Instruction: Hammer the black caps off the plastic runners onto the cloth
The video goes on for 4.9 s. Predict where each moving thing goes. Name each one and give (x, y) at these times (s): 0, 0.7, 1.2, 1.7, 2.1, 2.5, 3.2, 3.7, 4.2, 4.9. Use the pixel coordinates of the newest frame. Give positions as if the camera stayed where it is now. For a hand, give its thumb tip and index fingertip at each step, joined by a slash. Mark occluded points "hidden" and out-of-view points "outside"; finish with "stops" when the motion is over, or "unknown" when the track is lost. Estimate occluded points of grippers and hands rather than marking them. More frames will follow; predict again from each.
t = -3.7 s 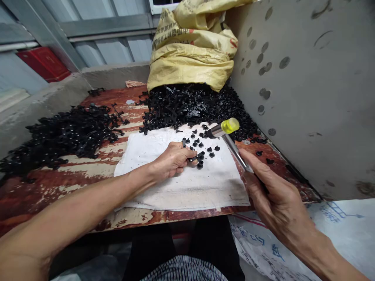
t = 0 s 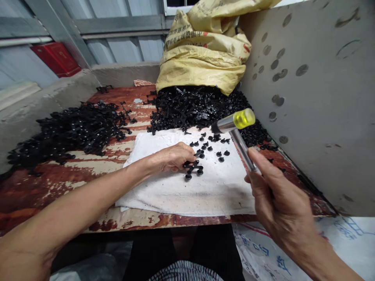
small mallet with yellow and black tips: (253, 166) (253, 164) (229, 163) (236, 170) (244, 178) (225, 178) (235, 175) (234, 175) (232, 176) (223, 149)
black plastic scissor-link runner with caps: (191, 165) (191, 166) (192, 167) (202, 190) (208, 177) (198, 172) (179, 156) (180, 156) (179, 155) (176, 157)
left hand: (196, 162)/(190, 161) (196, 162)/(190, 161) (198, 162)/(193, 163) (211, 185)/(198, 189) (186, 168)/(182, 185) (197, 166)/(193, 175) (186, 150)/(181, 157) (185, 151)/(181, 157) (184, 151)/(177, 158) (186, 152)/(177, 159)
right hand: (248, 175)/(242, 147) (254, 175)/(250, 144) (244, 179)/(229, 156) (222, 173)/(223, 176) (231, 174)/(233, 184) (215, 176)/(215, 184) (227, 173)/(228, 188) (226, 173)/(228, 188) (227, 175)/(221, 176) (221, 160)/(207, 139)

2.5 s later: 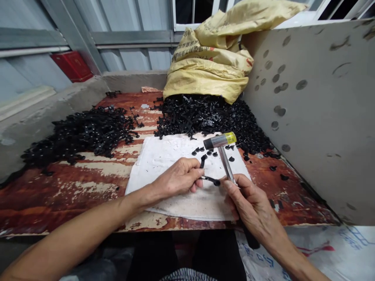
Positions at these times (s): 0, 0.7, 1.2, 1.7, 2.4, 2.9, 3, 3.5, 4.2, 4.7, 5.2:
small mallet with yellow and black tips: (233, 183) (241, 181) (241, 181) (238, 181) (230, 155) (222, 154) (211, 157) (229, 168) (231, 169) (243, 179) (242, 180)
black plastic scissor-link runner with caps: (206, 176) (187, 160) (187, 160) (187, 160) (184, 161) (185, 163) (182, 161) hidden hidden hidden hidden
black plastic scissor-link runner: hidden hidden hidden hidden hidden hidden hidden hidden (160, 127) (208, 164) (213, 171)
left hand: (205, 171)/(201, 179) (193, 155)/(188, 161) (192, 156)/(189, 161) (192, 156)/(185, 162) (193, 157)/(185, 163) (191, 157)/(185, 163) (191, 158)/(187, 165) (106, 105)/(96, 100) (166, 129)/(165, 125) (216, 156)/(213, 155) (225, 167)/(219, 165)
right hand: (224, 181)/(222, 189) (234, 179)/(234, 193) (234, 179)/(235, 193) (234, 180)/(228, 182) (228, 166)/(215, 145) (227, 168)/(214, 150) (226, 171)/(214, 153) (224, 167)/(225, 169) (225, 167)/(224, 169) (227, 169)/(231, 177) (228, 173)/(232, 180)

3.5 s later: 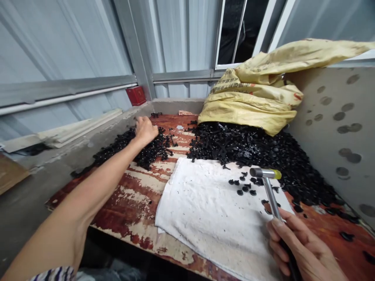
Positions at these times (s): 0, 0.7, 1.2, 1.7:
small mallet with yellow and black tips: (277, 218) (281, 220) (301, 241) (299, 240)
black plastic scissor-link runner: hidden (196, 151) (248, 204) (255, 216)
left hand: (156, 127)/(151, 123) (202, 154)/(202, 150) (260, 198)/(256, 196) (274, 216)/(263, 209)
right hand: (272, 216)/(270, 216) (275, 217)/(269, 215) (276, 220)/(280, 230) (277, 224)/(281, 235)

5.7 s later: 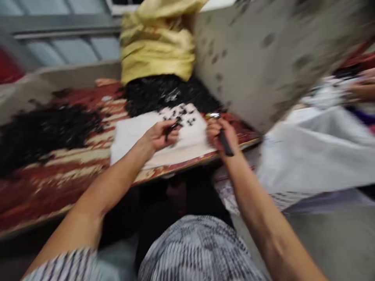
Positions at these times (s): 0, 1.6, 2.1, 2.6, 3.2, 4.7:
black plastic scissor-link runner: (171, 130) (161, 131) (161, 127) (158, 125) (155, 123) (147, 120)
left hand: (182, 110)/(189, 112) (169, 123)/(165, 122) (172, 122)/(169, 120) unknown

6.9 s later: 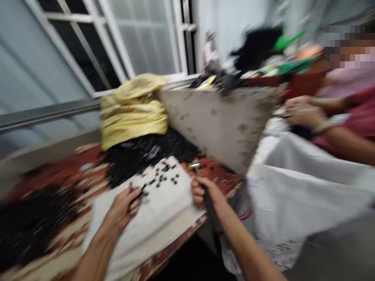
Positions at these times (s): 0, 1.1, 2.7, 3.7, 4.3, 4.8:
small mallet with yellow and black tips: (204, 191) (196, 187) hidden (163, 173) (168, 175) (159, 179)
black plastic scissor-link runner: (137, 195) (136, 193) (141, 188) (139, 189) (141, 192) (145, 191)
left hand: (145, 194)/(139, 197) (143, 187)/(140, 188) (143, 187)/(139, 185) (144, 188)/(139, 185) (144, 189)/(142, 188) (150, 186)/(149, 186)

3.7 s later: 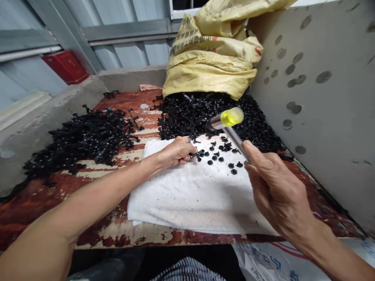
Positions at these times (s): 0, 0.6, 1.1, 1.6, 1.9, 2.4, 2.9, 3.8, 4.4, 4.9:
small mallet with yellow and black tips: (248, 156) (242, 159) (228, 157) (221, 151) (244, 159) (257, 174) (249, 173) (262, 175) (261, 173) (264, 181)
black plastic scissor-link runner: (193, 152) (192, 155) (203, 161) (199, 165) (196, 162) (198, 162) (198, 161) (199, 161) (199, 163) (203, 171)
left hand: (197, 153)/(195, 148) (196, 154)/(196, 152) (209, 158)/(210, 158) (204, 160)/(204, 159) (202, 157)/(200, 155) (204, 156)/(205, 156) (204, 156)/(203, 155) (205, 156)/(203, 151) (205, 157)/(205, 153) (205, 162)/(202, 164)
right hand: (249, 171)/(234, 143) (241, 173)/(225, 152) (217, 155)/(219, 162) (211, 152)/(212, 154) (233, 157)/(234, 161) (245, 173)/(246, 175) (248, 178)/(241, 174) (264, 187)/(253, 159) (259, 187)/(243, 162) (266, 186)/(256, 166)

